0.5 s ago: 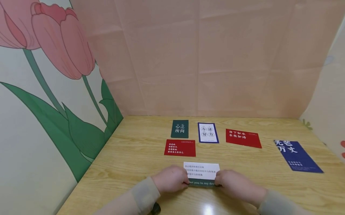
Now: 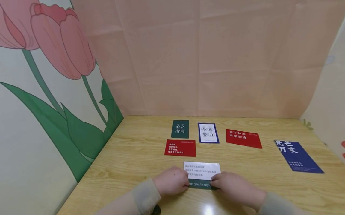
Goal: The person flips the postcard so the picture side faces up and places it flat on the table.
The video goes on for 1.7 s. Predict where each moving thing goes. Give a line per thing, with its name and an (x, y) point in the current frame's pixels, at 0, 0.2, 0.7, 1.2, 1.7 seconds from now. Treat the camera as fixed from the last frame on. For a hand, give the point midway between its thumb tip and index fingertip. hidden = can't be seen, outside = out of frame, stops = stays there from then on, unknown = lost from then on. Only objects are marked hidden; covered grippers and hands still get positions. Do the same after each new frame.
white and green postcard: (202, 175) (202, 175) (205, 174) (221, 166) (223, 156)
left hand: (196, 190) (197, 192) (205, 197) (222, 187) (225, 175)
right hand: (219, 192) (219, 192) (222, 191) (234, 180) (237, 170)

